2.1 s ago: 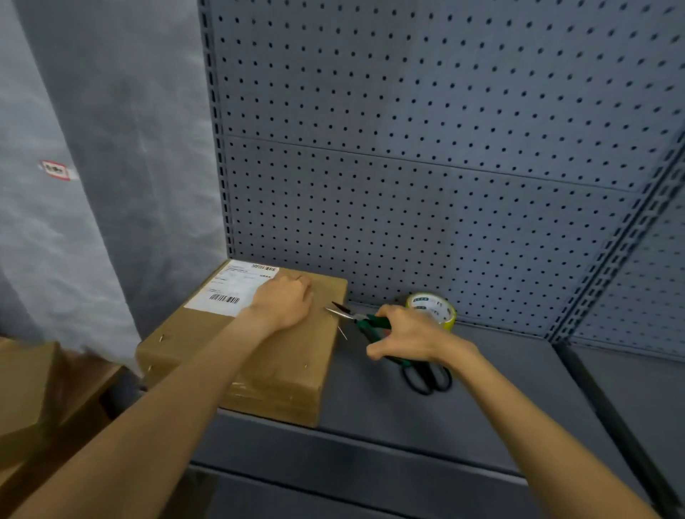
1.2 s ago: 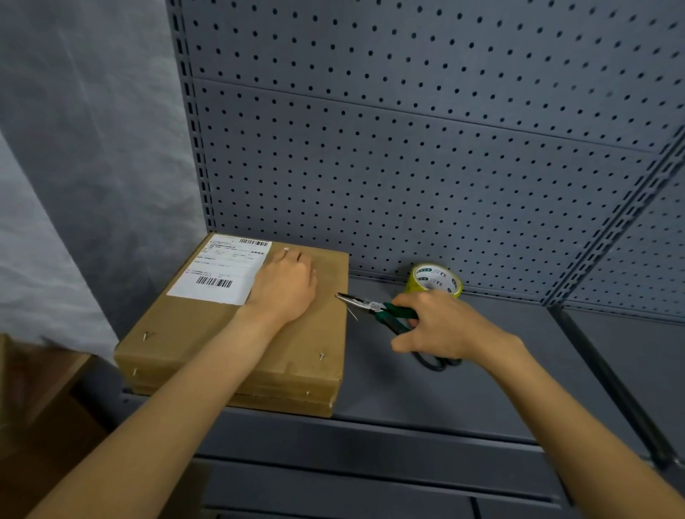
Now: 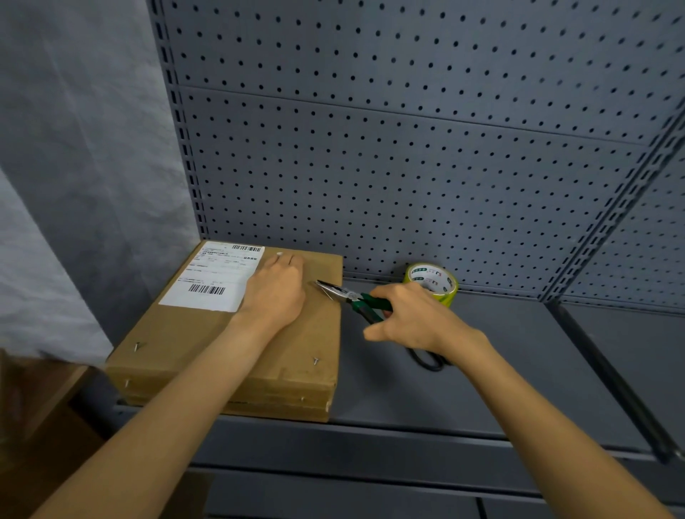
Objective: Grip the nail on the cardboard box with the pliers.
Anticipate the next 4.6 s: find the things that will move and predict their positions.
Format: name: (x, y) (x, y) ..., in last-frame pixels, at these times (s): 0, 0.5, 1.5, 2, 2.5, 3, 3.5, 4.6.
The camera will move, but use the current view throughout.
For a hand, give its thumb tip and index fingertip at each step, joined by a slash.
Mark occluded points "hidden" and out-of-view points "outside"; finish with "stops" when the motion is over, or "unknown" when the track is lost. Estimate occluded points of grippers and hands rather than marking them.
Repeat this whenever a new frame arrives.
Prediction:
green-handled pliers: (360, 301) (356, 295) (411, 262) (641, 340) outside outside outside outside
thin metal nail: (325, 293) (323, 288) (384, 244) hidden hidden hidden hidden outside
left hand: (285, 278)/(296, 259) (286, 278)/(298, 253) (331, 254)/(323, 249) (524, 287)/(514, 284) outside outside outside outside
right hand: (365, 332)/(380, 317) (357, 325)/(369, 309) (407, 288)/(430, 277) (613, 366)/(661, 375) outside outside outside outside

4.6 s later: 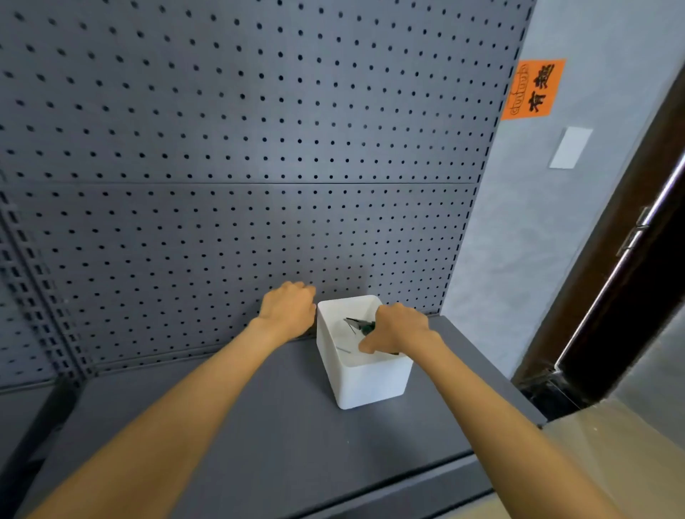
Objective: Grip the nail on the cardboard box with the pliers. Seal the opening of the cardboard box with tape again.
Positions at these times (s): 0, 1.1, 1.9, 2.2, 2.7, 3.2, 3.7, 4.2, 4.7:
green-handled pliers: (365, 326) (436, 301) (429, 358) (430, 362) (437, 370) (437, 370) hidden hidden hidden
thin metal nail: (351, 329) (342, 343) (342, 343) (342, 343) (342, 343) hidden hidden hidden hidden
left hand: (313, 297)/(309, 289) (359, 291)/(355, 288) (378, 318)/(374, 306) (374, 319)/(370, 308) (306, 279)/(298, 264) outside unknown
right hand: (369, 344)/(384, 333) (426, 320)/(450, 320) (415, 364)/(444, 360) (415, 365)/(444, 359) (415, 284)/(412, 259) (126, 319)/(131, 285) outside outside outside

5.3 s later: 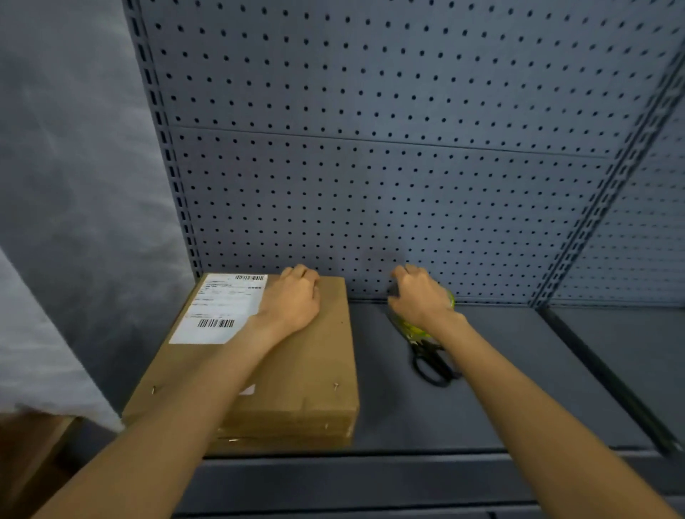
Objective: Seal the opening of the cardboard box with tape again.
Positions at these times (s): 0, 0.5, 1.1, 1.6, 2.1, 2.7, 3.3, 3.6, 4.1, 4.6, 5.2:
yellow tape roll: (445, 303) (426, 299) (400, 291) (384, 297) (384, 302) (400, 310) (406, 303) (402, 311) (395, 326) (393, 329) (391, 334)
left hand: (315, 280)/(317, 272) (326, 276)/(327, 272) (359, 282)/(355, 259) (364, 285)/(364, 286) (359, 279)/(358, 284) (356, 281)/(358, 287) (347, 277)/(348, 280) (333, 288)/(331, 297) (324, 304)/(320, 313) (323, 302)/(319, 310) (322, 300)/(316, 282)
right hand: (391, 293)/(396, 273) (415, 312)/(416, 308) (403, 299)/(400, 289) (381, 297)/(384, 286) (376, 289)/(384, 292) (388, 289)/(416, 301) (376, 281)/(401, 290) (367, 289)/(412, 288) (364, 300)/(389, 301) (361, 304)/(385, 304) (360, 307)/(379, 310)

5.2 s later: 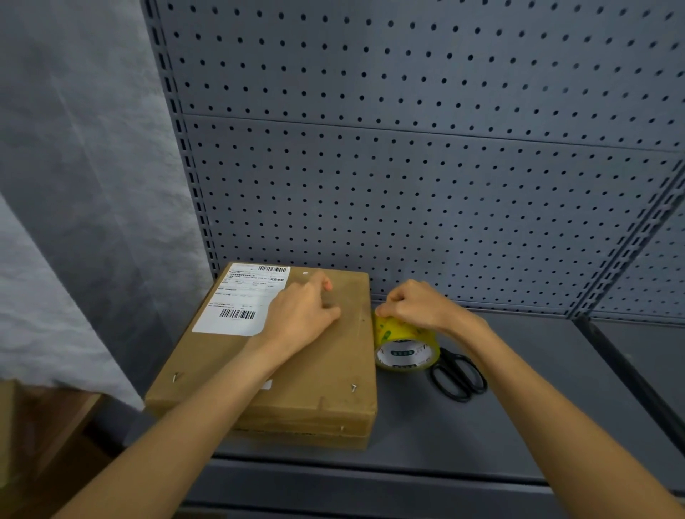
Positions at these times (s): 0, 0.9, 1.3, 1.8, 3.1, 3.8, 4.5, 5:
yellow tape roll: (406, 341) (404, 335) (407, 333) (428, 349) (417, 355) stops
black-handled scissors: (451, 369) (451, 369) (451, 369) (451, 369) (451, 369) (451, 369) (465, 374) (429, 394)
left hand: (333, 300)/(329, 280) (375, 303)/(374, 276) (369, 305)/(372, 278) (361, 305)/(366, 279) (347, 304)/(348, 276) (410, 327)/(403, 319) (411, 326)/(402, 323) (412, 327)/(401, 328)
right hand: (374, 310)/(394, 315) (382, 336)/(394, 300) (376, 335)/(382, 297) (384, 360)/(394, 315) (375, 368)/(386, 314) (437, 373)/(439, 324) (469, 376)/(488, 385) (419, 376)/(445, 410)

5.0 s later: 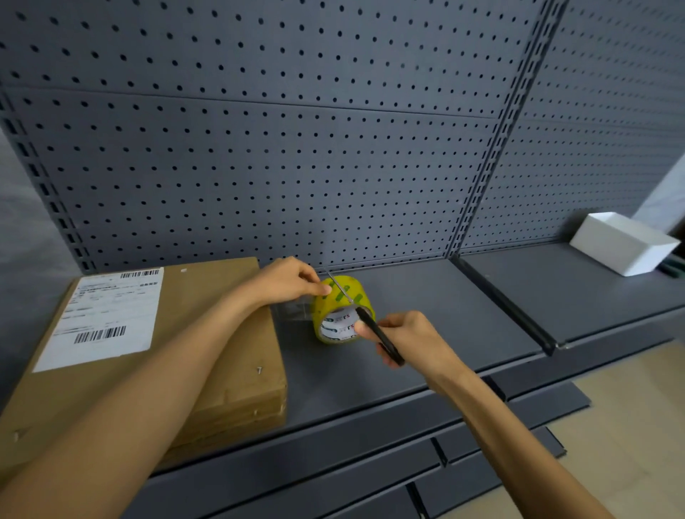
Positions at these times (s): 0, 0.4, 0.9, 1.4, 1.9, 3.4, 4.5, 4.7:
yellow tape roll: (341, 310) (342, 307) (342, 306) (342, 307) (343, 307) (342, 304) (342, 303) (348, 293)
black-handled scissors: (367, 319) (350, 367) (343, 376) (333, 360) (329, 358) (332, 352) (329, 343) (330, 344)
right hand: (349, 325)/(374, 347) (339, 360)/(349, 387) (337, 367)/(342, 402) (325, 353)/(331, 382) (318, 355)/(331, 382) (320, 350)/(330, 378) (314, 345)/(331, 366) (315, 347)/(333, 368)

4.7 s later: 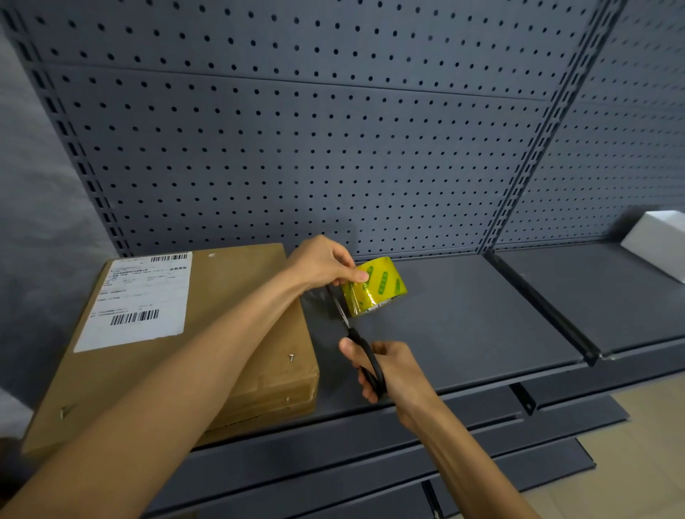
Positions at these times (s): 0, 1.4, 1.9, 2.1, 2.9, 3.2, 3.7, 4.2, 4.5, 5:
yellow tape roll: (374, 286) (372, 269) stops
black-handled scissors: (355, 340) (384, 319) (393, 327) stops
left hand: (372, 278)/(355, 276) (338, 249)/(340, 253) (273, 267)/(276, 262) (273, 267)/(276, 261) (273, 264)/(276, 258) (273, 265)/(276, 257) (271, 265)/(270, 241) (263, 289)/(268, 260) (257, 301)/(258, 270) (255, 297)/(257, 266)
right hand: (338, 340)/(355, 363) (384, 331)/(398, 330) (325, 295)/(347, 318) (313, 280)/(305, 319) (297, 299)/(296, 320) (305, 306)/(305, 298) (296, 293)/(276, 301) (285, 296)/(275, 263) (270, 306)/(269, 282) (265, 308)/(269, 277)

